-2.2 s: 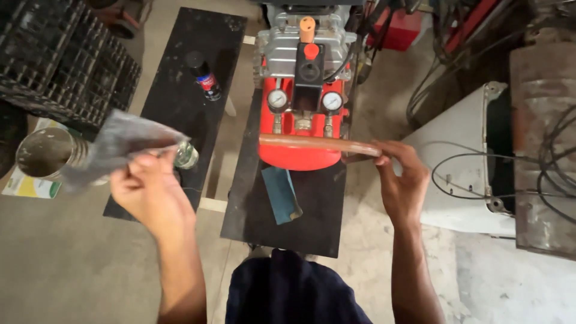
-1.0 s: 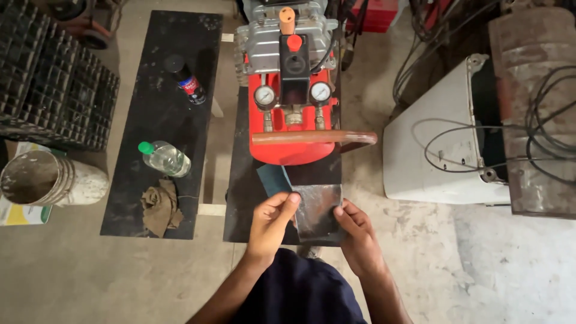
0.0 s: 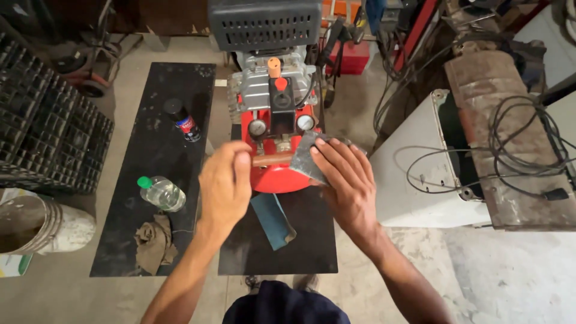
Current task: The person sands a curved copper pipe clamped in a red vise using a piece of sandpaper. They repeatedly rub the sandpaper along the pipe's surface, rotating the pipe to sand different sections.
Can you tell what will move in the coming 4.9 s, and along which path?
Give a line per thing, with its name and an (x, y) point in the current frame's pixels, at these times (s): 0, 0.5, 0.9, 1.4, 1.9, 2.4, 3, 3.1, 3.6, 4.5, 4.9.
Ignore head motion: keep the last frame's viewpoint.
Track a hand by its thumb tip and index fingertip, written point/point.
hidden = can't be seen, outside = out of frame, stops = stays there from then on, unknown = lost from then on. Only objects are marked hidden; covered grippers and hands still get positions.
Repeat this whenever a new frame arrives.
gray sandpaper sheet: (311, 157) (302, 150) (271, 149) (266, 156) (324, 153) (361, 156) (351, 156) (322, 163) (321, 160) (346, 169) (355, 160)
left hand: (248, 155)/(254, 151) (222, 155)/(268, 105) (97, 152)/(176, 96) (141, 142)/(215, 86) (144, 161)/(203, 102) (313, 137)/(302, 96) (302, 134)/(300, 105) (301, 132)/(299, 114) (289, 121)/(297, 107) (297, 124)/(298, 109) (309, 126)/(300, 105)
right hand: (313, 177)/(314, 150) (299, 180)/(289, 155) (293, 171)/(277, 148) (288, 168)/(269, 154) (341, 160)/(319, 161) (379, 169)/(368, 173) (365, 180)/(351, 153) (339, 178)/(322, 159) (329, 182)/(312, 162) (362, 184)/(346, 162) (375, 178)/(359, 163)

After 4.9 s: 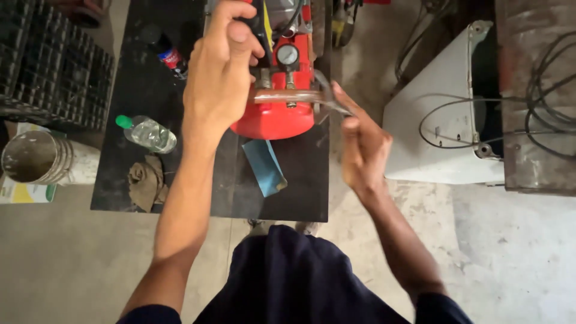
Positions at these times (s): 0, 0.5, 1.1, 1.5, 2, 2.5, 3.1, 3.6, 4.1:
gray sandpaper sheet: (328, 97) (323, 89) (335, 108) (334, 99) (326, 114) (317, 121) (307, 122) (213, 104) (232, 86)
left hand: (235, 37)/(255, 15) (240, 45)/(251, 11) (249, 42)/(254, 9) (248, 44)/(255, 15) (236, 53)/(259, 23) (187, 57)/(256, 41) (167, 54)/(239, 28) outside/(50, 15) outside/(52, 31)
right hand: (348, 122)/(335, 102) (342, 114)/(325, 88) (341, 117)/(333, 127) (336, 130)/(333, 105) (325, 132)/(329, 115) (315, 133)/(303, 139) (317, 124)/(308, 130) (223, 106)/(228, 91) (219, 113)/(234, 76)

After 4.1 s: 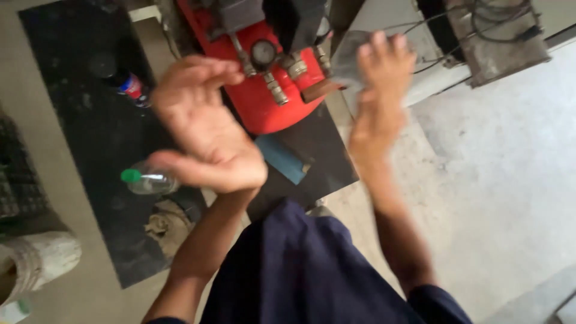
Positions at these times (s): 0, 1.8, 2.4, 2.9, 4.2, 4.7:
gray sandpaper sheet: (360, 61) (350, 111) (382, 140) (368, 139) (370, 40) (397, 49)
left hand: (156, 156)/(209, 66) (202, 149)/(238, 117) (379, 182)/(379, 143) (340, 141)/(360, 148) (379, 56)/(365, 46) (379, 54)/(377, 41)
right hand: (358, 95)/(351, 51) (360, 130)/(354, 106) (409, 144)/(388, 137) (379, 115)/(367, 115) (379, 44)/(373, 66) (387, 91)/(437, 50)

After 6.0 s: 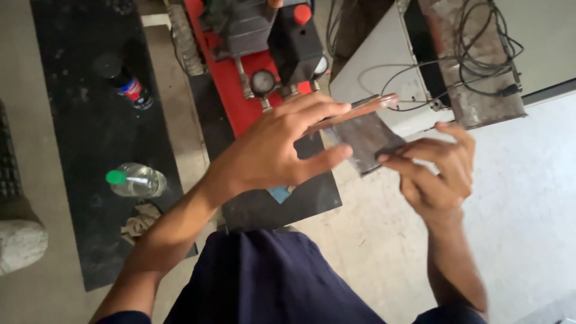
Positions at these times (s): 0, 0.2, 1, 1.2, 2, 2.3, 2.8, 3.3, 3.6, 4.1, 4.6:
gray sandpaper sheet: (364, 140) (369, 142) (350, 95) (347, 102) (356, 112) (358, 104) (353, 105) (359, 121) (405, 100) (355, 150) (335, 148)
left hand: (348, 150)/(350, 109) (357, 127)/(351, 115) (343, 121)/(331, 104) (346, 122)/(322, 68) (343, 129)/(332, 94) (344, 128)/(338, 90) (345, 131)/(321, 94) (341, 124)/(331, 115) (337, 119)/(335, 119) (275, 141)/(267, 118) (315, 157)/(302, 128)
right hand: (408, 153)/(383, 158) (407, 152)/(383, 163) (350, 72)/(356, 67) (341, 86)/(343, 65) (359, 149)/(348, 95) (365, 140)/(366, 143) (352, 99)/(340, 96) (374, 130)/(369, 144) (430, 137)/(436, 159) (394, 162)/(394, 154) (350, 164)/(349, 162)

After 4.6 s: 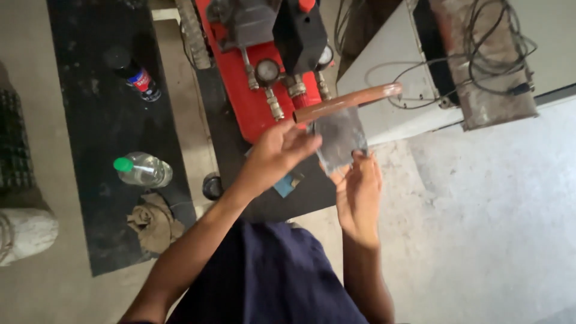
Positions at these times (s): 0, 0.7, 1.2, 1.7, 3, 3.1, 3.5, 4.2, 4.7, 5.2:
gray sandpaper sheet: (340, 138) (355, 133) (356, 106) (350, 99) (361, 102) (359, 120) (359, 125) (368, 97) (344, 90) (329, 109)
left hand: (320, 144)/(308, 116) (352, 99)/(334, 116) (354, 111)/(350, 95) (331, 102)/(326, 47) (348, 112)/(359, 93) (350, 116)/(361, 94) (343, 130)/(360, 98) (357, 110)/(348, 103) (358, 111)/(320, 69) (293, 114)/(260, 65)
right hand: (355, 155)/(354, 153) (373, 148)/(374, 142) (360, 120)/(359, 122) (364, 104)/(360, 109) (361, 151)/(375, 135) (371, 141)/(384, 117) (360, 108)/(368, 90) (407, 69)/(363, 92) (368, 98)/(342, 80) (323, 124)/(335, 99)

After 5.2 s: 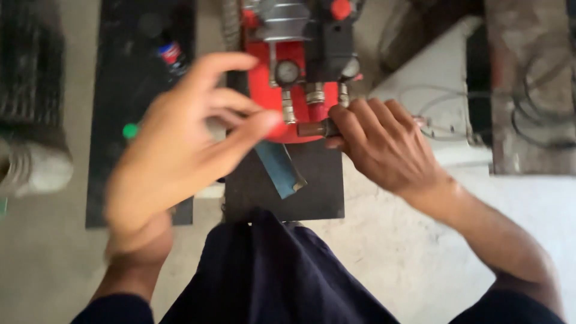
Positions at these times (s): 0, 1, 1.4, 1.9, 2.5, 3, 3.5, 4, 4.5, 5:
gray sandpaper sheet: (333, 128) (346, 121) (352, 115) (334, 127) (320, 137) (287, 120) (292, 118) (291, 121) (297, 129) (315, 136)
left hand: (281, 129)/(262, 67) (246, 86)/(256, 89) (250, 82)/(260, 87) (217, 68)/(239, 78) (213, 62)/(254, 80) (222, 74)/(252, 89) (257, 104)/(286, 108) (281, 135)/(290, 116) (250, 113)/(255, 111) (215, 99)/(220, 91)
right hand: (322, 142)/(343, 118) (347, 130)/(349, 109) (325, 135)/(336, 109) (391, 134)/(362, 126) (359, 144)/(378, 129) (296, 119)/(296, 105) (304, 120)/(301, 109) (291, 132)/(302, 110) (290, 89)/(310, 123) (319, 129)/(325, 138)

